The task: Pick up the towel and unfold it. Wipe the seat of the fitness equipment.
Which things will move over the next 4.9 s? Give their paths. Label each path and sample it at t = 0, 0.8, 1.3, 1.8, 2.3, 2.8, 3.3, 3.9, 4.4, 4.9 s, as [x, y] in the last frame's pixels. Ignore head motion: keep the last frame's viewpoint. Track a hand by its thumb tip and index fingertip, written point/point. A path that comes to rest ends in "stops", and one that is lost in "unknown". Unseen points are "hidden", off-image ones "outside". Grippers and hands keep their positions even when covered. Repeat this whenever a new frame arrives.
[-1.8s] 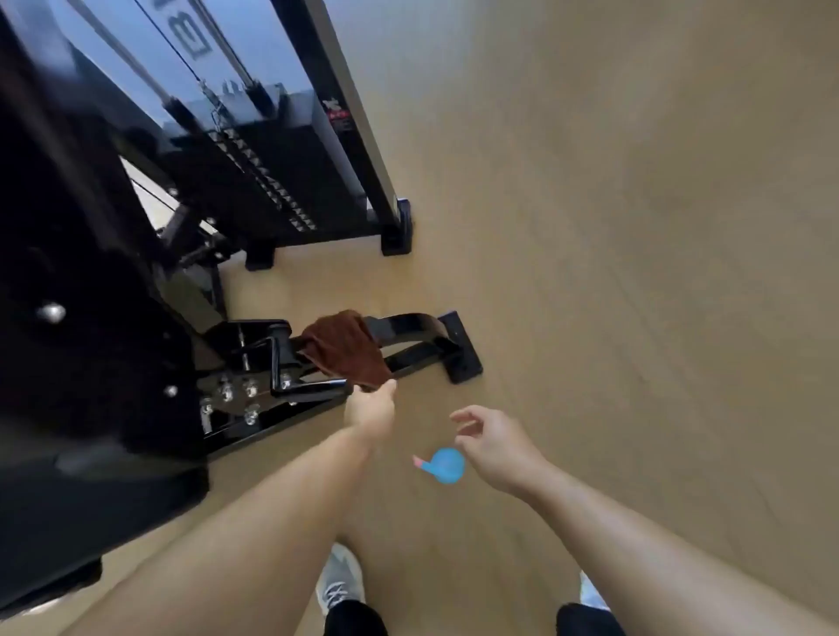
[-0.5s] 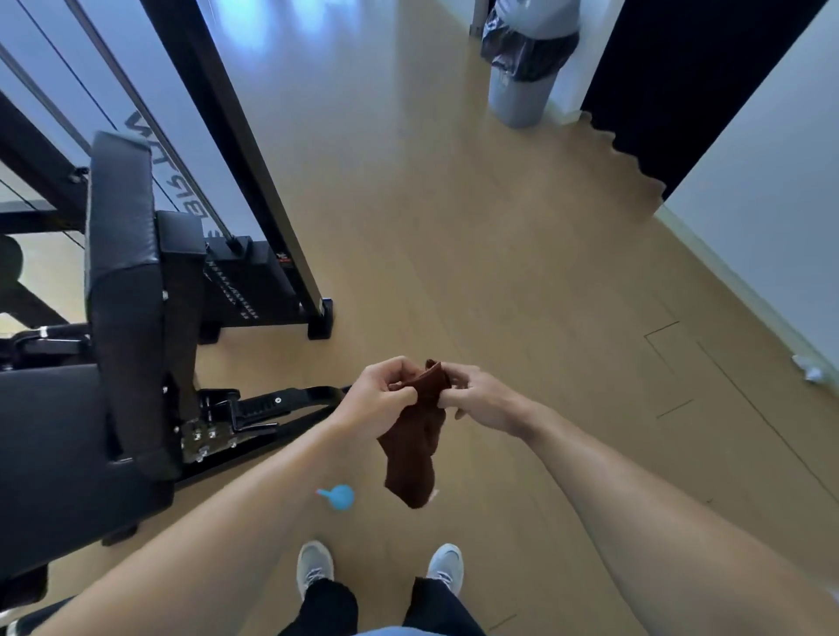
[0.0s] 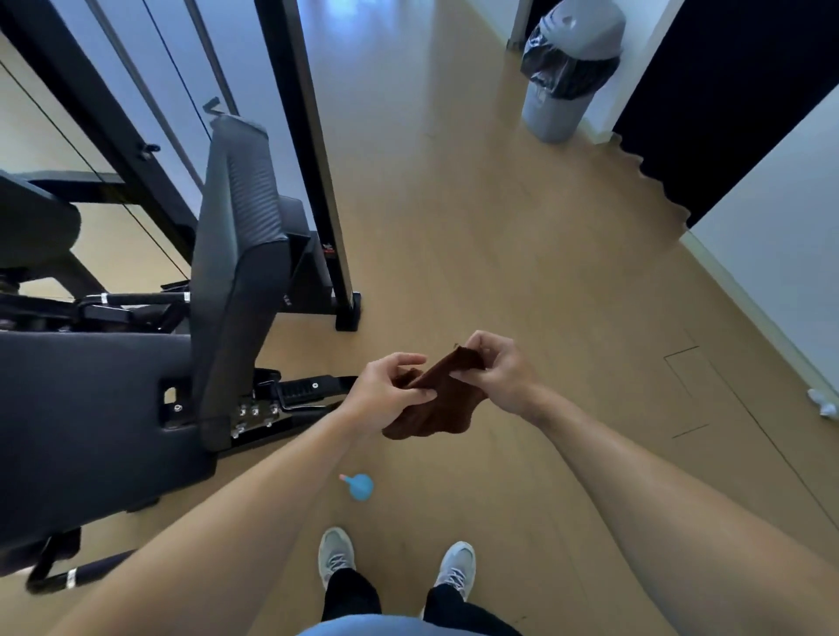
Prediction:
brown towel: [443, 400] [342, 419] [294, 437] [239, 460] [183, 306] [177, 302] [162, 301] [194, 382] [199, 423] [192, 371]
left hand: [435, 394]/[429, 364] [333, 436]/[332, 427] [265, 478]/[261, 472] [182, 480]/[194, 489] [114, 277]/[71, 252] [214, 310]/[198, 297] [211, 278]/[200, 279] [152, 410]/[149, 396] [151, 430]/[163, 420] [143, 399]/[163, 395]
right hand: [452, 375]/[464, 367] [359, 391]/[360, 378] [329, 404]/[326, 372] [295, 430]/[272, 422] [130, 150]/[108, 158] [179, 295]/[199, 276] [137, 249]/[145, 247] [177, 395]/[180, 397] [184, 444]/[185, 430] [173, 412]/[178, 398]

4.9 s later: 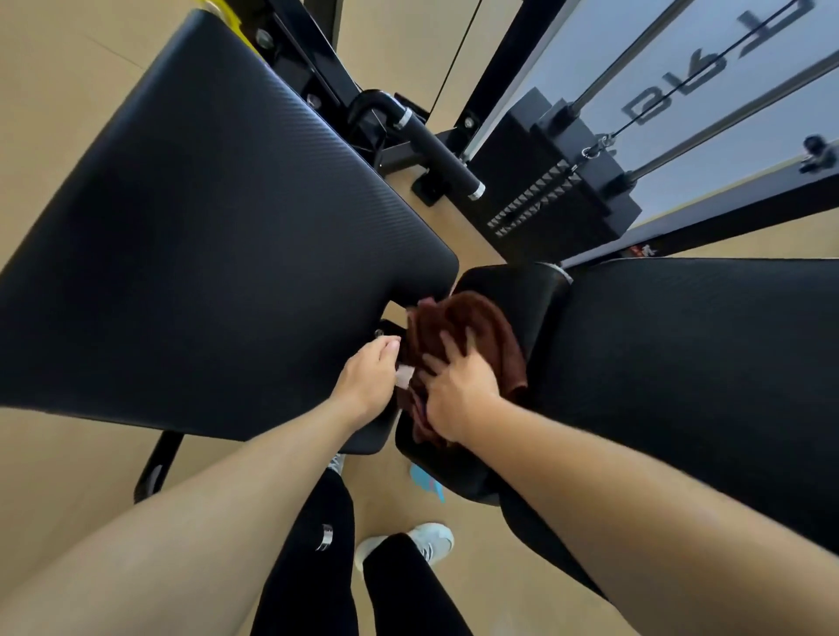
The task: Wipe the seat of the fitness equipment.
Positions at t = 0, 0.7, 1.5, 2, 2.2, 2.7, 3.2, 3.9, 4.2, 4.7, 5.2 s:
brown towel: [465, 348] [438, 406] [492, 307] [423, 463] [431, 420] [431, 365] [525, 237] [439, 425] [621, 442] [754, 374] [685, 288]
left hand: [390, 339]/[403, 337] [383, 346]/[395, 343] [424, 333]/[432, 329] [393, 363]/[399, 354] [363, 373]/[372, 363] [347, 409]/[352, 396] [407, 341]/[402, 311] [390, 416]/[410, 389] [571, 449]/[553, 386] [682, 412]/[669, 348] [690, 249]/[668, 251]
right hand: [416, 393]/[416, 356] [412, 450]/[407, 435] [501, 296]/[517, 254] [422, 505]/[425, 445] [436, 419]/[433, 383] [414, 423]/[414, 384] [486, 288]/[504, 255] [429, 480]/[429, 437] [601, 521]/[608, 447] [756, 431]/[751, 344] [731, 259]/[709, 252]

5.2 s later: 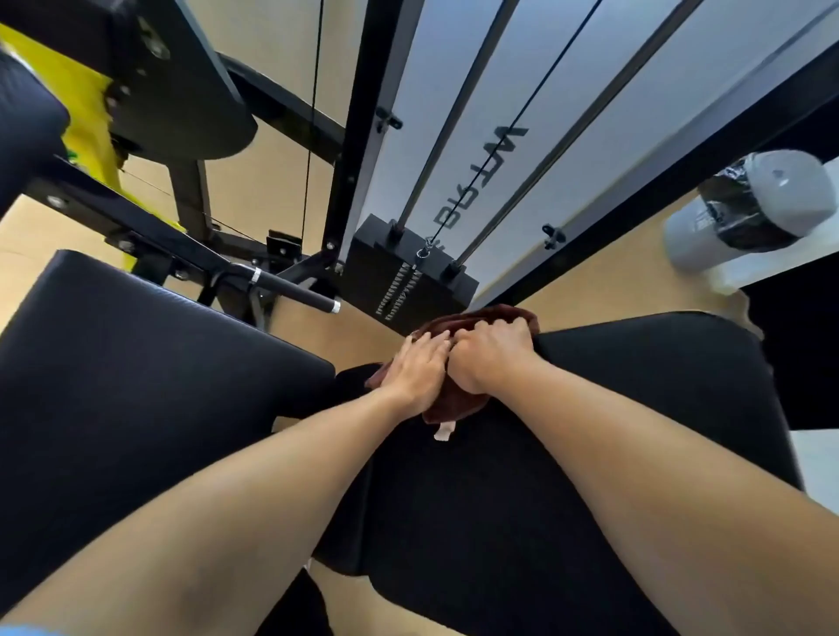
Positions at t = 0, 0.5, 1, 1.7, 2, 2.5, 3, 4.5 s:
brown towel: [452, 367] [435, 394] [634, 366] [579, 377] [574, 398] [569, 583] [445, 547] [741, 632]
left hand: [444, 343]/[449, 338] [418, 351]/[427, 352] [617, 327]/[594, 328] [526, 319]/[529, 333] [532, 377]/[517, 331] outside/[526, 578] [431, 610]/[394, 555] outside/[711, 625]
right hand: [456, 350]/[460, 340] [424, 351]/[442, 358] [695, 382]/[650, 341] [551, 332]/[560, 328] [544, 392]/[518, 345] outside/[528, 603] [425, 619]/[388, 558] unknown

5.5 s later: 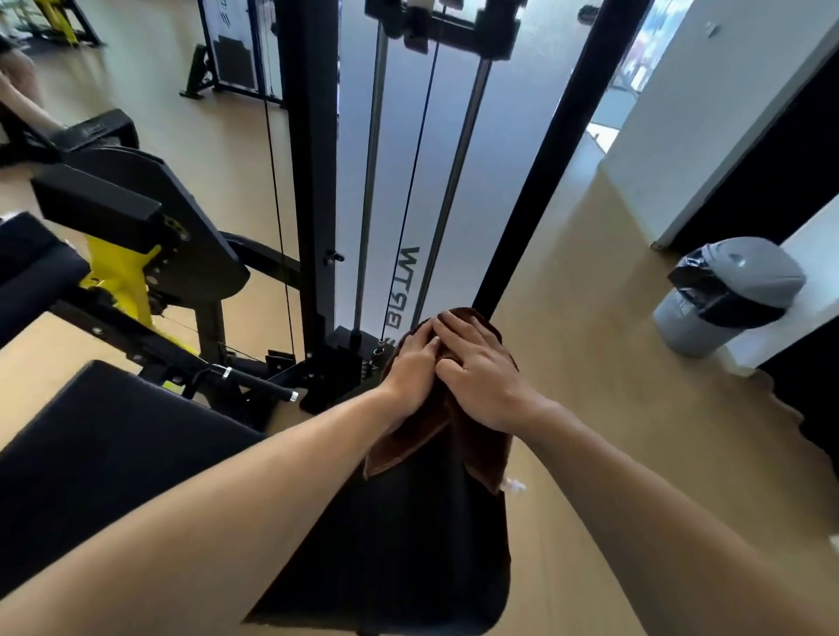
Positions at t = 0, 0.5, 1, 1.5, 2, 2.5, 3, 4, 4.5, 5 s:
brown towel: hidden hidden [435, 369] [439, 382] [337, 429] [300, 454] [323, 441] outside [291, 625] outside

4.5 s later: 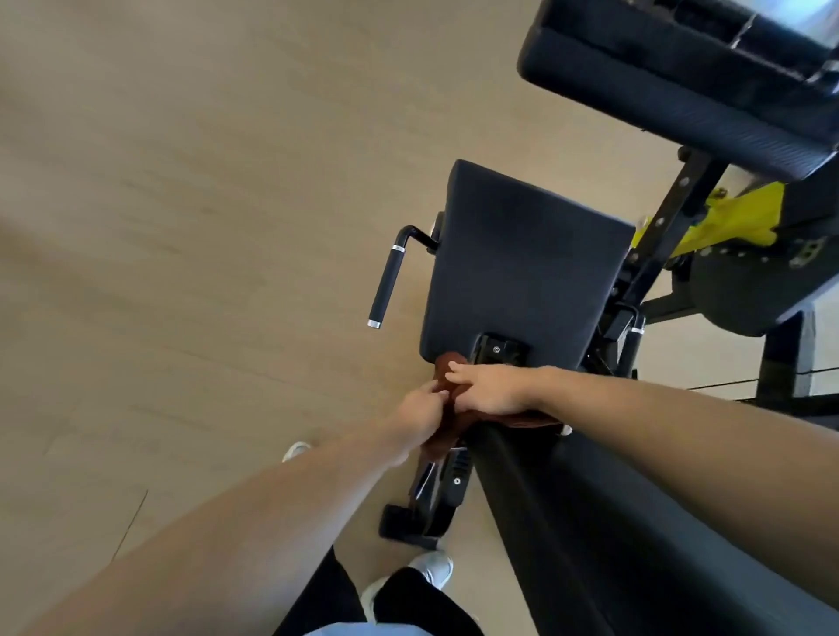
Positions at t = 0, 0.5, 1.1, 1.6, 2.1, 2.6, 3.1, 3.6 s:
brown towel: [459, 409] [434, 367] [510, 374] [503, 375] [491, 371] [582, 393] [461, 392] [515, 538]
left hand: [445, 395]/[449, 388] [393, 354]/[395, 350] [440, 339]/[442, 342] [471, 305]/[466, 335] [460, 327]/[459, 346] [469, 323]/[467, 340] [482, 324]/[483, 343] [588, 394]/[577, 420]
right hand: [459, 399]/[450, 374] [422, 359]/[429, 351] [502, 374]/[515, 390] [523, 375]/[521, 388] [505, 373]/[500, 379] [601, 400]/[597, 408] [465, 412]/[460, 397] [546, 577]/[514, 511]

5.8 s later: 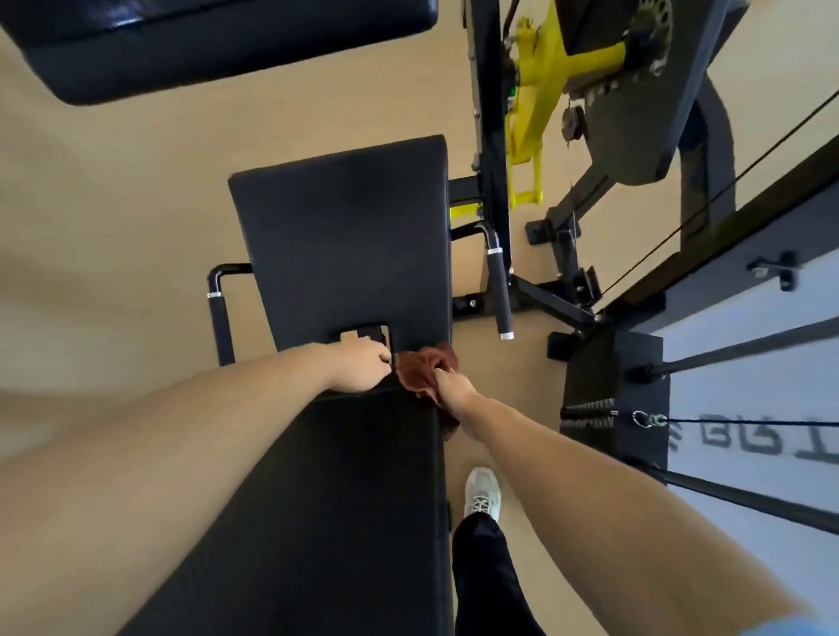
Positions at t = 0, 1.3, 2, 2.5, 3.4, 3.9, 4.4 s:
brown towel: [426, 374] hidden outside outside outside outside outside
left hand: [390, 361]/[391, 354] outside outside outside outside outside outside

